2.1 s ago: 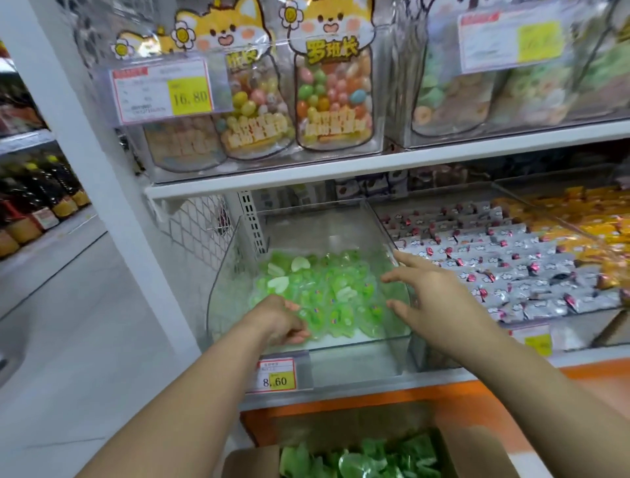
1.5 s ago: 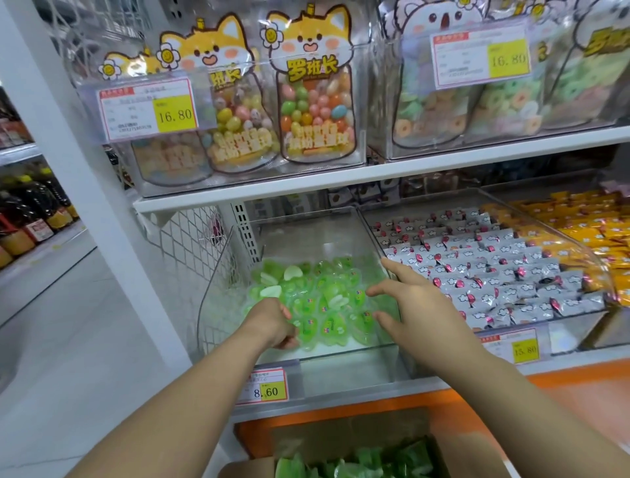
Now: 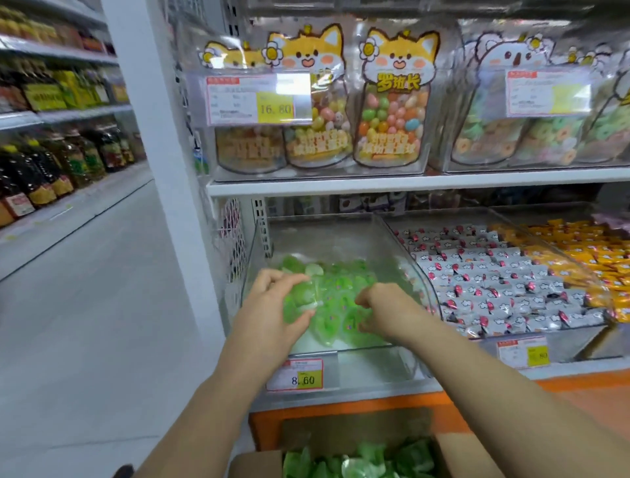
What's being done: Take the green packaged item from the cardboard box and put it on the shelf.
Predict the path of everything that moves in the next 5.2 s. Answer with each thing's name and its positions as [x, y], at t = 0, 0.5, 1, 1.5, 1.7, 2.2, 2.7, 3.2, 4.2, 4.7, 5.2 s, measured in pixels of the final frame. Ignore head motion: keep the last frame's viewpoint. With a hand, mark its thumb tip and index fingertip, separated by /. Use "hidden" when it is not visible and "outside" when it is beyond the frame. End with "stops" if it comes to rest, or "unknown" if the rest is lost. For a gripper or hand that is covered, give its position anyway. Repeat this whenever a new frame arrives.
green heart-shaped jelly cup: [300, 297] [298, 296] [299, 294] [304, 280] [309, 280] [280, 283] [292, 326] [288, 329] stops
green heart-shaped jelly cup: [314, 270] [314, 270] [314, 270] [314, 270] [314, 270] [314, 270] [314, 270] [314, 270] [296, 273] [262, 301] [269, 315]
left hand: [314, 307]/[314, 272] [313, 306]/[314, 269] [312, 305]/[315, 270] [300, 299]/[314, 279] [317, 307]/[309, 261] [275, 267]/[287, 253] [255, 304]/[278, 289] [241, 312]/[262, 306] [244, 305]/[260, 299] [257, 295]/[255, 287] [232, 325]/[236, 322]
right hand: [355, 324]/[355, 302] [360, 330]/[347, 304] [341, 293]/[339, 283] [318, 287]/[315, 274] [332, 279]/[325, 269] [297, 271]/[294, 261] [315, 323]/[314, 322] [305, 332]/[299, 308] [290, 281]/[296, 262] [286, 281]/[271, 281] [291, 301]/[290, 301]

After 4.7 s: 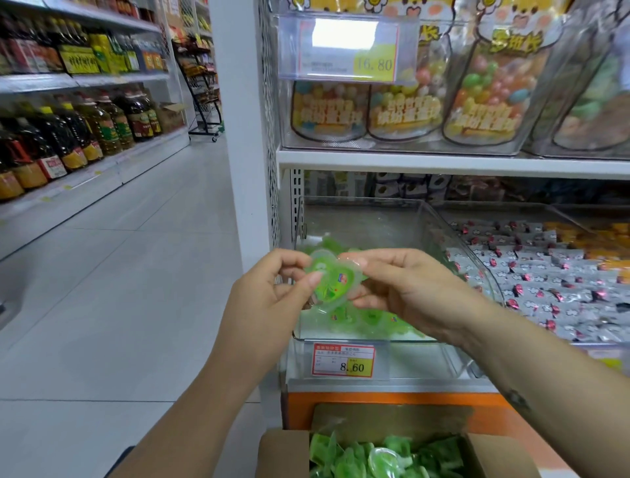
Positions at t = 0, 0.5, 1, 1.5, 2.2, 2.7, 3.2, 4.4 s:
green heart-shaped jelly cup: [332, 281] [321, 296] [316, 309] stops
green heart-shaped jelly cup: [352, 257] [352, 257] [352, 257] [352, 257] [352, 257] [348, 259] [370, 246] [315, 320]
left hand: [318, 274]/[319, 266] [284, 303]/[292, 300] [291, 306]/[295, 300] [293, 309]/[299, 305] [295, 295]/[298, 292] [289, 290]/[293, 287] [292, 283]/[295, 278] [288, 321]/[291, 318]
right hand: [349, 262]/[331, 261] [337, 284]/[336, 284] [328, 292]/[326, 290] [325, 306]/[316, 282] [376, 258]/[369, 242] [358, 264]/[341, 247] [372, 254]/[375, 232] [334, 308]/[332, 310]

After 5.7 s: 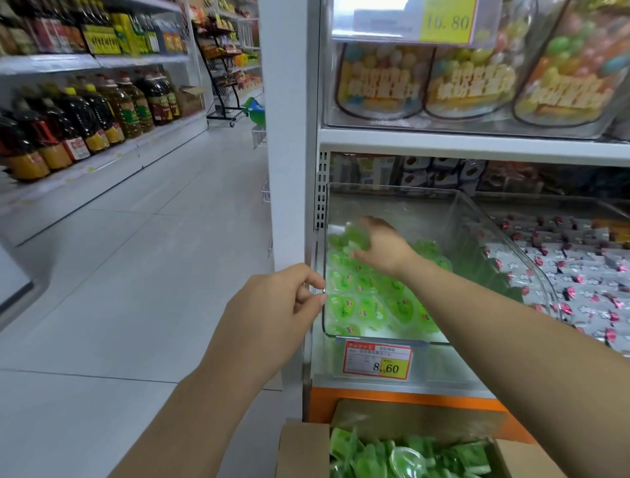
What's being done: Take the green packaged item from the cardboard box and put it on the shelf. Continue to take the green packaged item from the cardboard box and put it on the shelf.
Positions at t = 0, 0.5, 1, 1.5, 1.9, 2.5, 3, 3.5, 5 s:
green heart-shaped jelly cup: [354, 239] [372, 234] [402, 273] [408, 290] [387, 316] [383, 332] hidden hidden hidden
left hand: [323, 293]/[328, 289] [327, 282]/[334, 277] [390, 278]/[391, 255] [388, 287]/[396, 283] [358, 283]/[374, 283] [358, 286]/[373, 287] [368, 301]/[389, 301] [436, 464]/[449, 452] outside/[419, 435]
right hand: [350, 252]/[357, 220] [373, 246]/[372, 219] [421, 304]/[393, 272] [395, 278]/[402, 264] [381, 303]/[382, 302] [390, 319]/[372, 325] [431, 315]/[409, 316] [566, 477]/[551, 474] outside/[433, 455]

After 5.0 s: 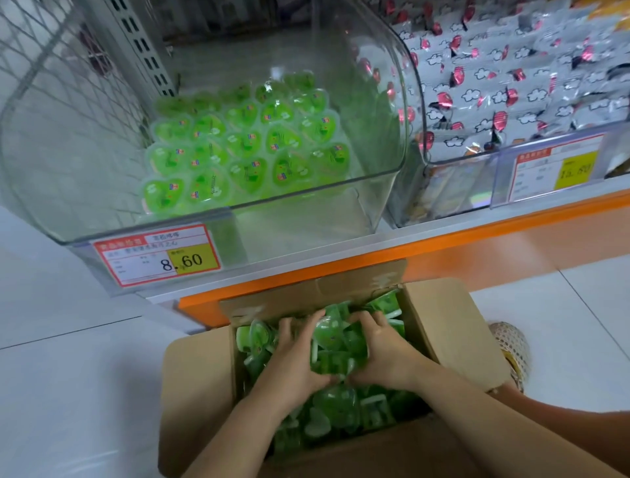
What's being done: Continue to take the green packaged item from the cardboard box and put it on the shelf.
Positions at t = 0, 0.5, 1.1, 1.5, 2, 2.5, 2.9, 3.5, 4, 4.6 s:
bunch of green jelly cups: [328, 340] [331, 345] [338, 327] [333, 333] [298, 366] [265, 56] [244, 80] hidden hidden hidden
bunch of green jelly cups: [353, 342] [363, 350] [410, 327] [412, 323] hidden outside outside outside outside hidden
left hand: [343, 377]/[325, 303] [344, 372]/[333, 310] [342, 338]/[328, 308] [340, 345]/[329, 315] [307, 389]/[301, 350] [272, 75]/[248, 25] [266, 71]/[235, 42] outside [213, 83]/[192, 51] outside
right hand: [343, 383]/[345, 315] [355, 382]/[351, 319] [397, 356]/[398, 305] [395, 355]/[394, 294] [425, 351]/[398, 180] [346, 74]/outside [336, 65]/outside [312, 114]/outside [351, 69]/outside [370, 9]/outside

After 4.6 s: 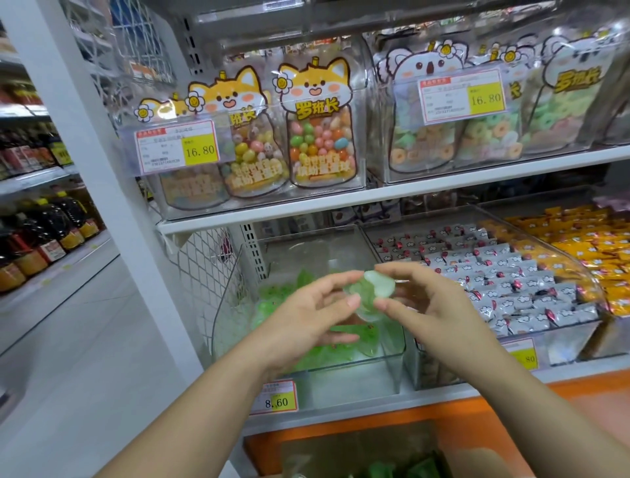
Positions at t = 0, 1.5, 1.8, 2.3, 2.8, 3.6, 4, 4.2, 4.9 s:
bunch of green jelly cups: [371, 294] [314, 373] [320, 379] stops
green heart-shaped jelly cup: [329, 307] [329, 307] [329, 307] [328, 306] [344, 287] [351, 316] [351, 354] [347, 369] [348, 373]
left hand: [362, 301]/[369, 275] [302, 365]/[304, 354] [301, 366]/[302, 354] [324, 312]/[322, 296] [344, 285]/[341, 270] [335, 311]/[337, 307] [343, 347]/[346, 344] [339, 355]/[342, 350] [337, 362]/[360, 349]
right hand: [372, 302]/[370, 271] [370, 310]/[367, 295] [374, 312]/[369, 296] [380, 305]/[374, 292] [386, 297]/[378, 281] [370, 309]/[373, 316] [380, 308]/[381, 310] stops

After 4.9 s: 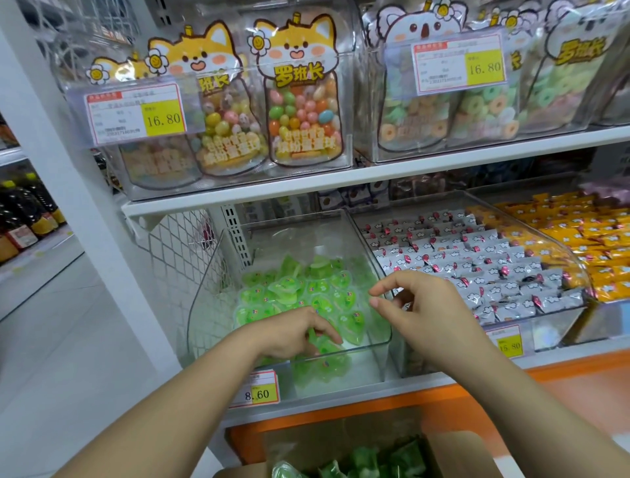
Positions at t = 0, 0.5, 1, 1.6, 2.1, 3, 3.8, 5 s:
green heart-shaped jelly cup: [285, 290] [285, 290] [285, 290] [286, 284] [337, 303] [360, 336] [357, 346] [361, 356]
left hand: [321, 351]/[345, 337] [295, 335]/[314, 325] [286, 353]/[300, 339] [298, 282]/[279, 266] [330, 294]/[331, 288] [355, 327]/[358, 324] [352, 347]/[362, 325] [359, 325]/[357, 298]
right hand: [368, 297]/[368, 298] [369, 299]/[368, 299] [366, 299]/[366, 299] [370, 294]/[369, 295] [375, 291]/[373, 292] [380, 289]/[380, 288] [380, 303]/[371, 273] [377, 303]/[369, 273]

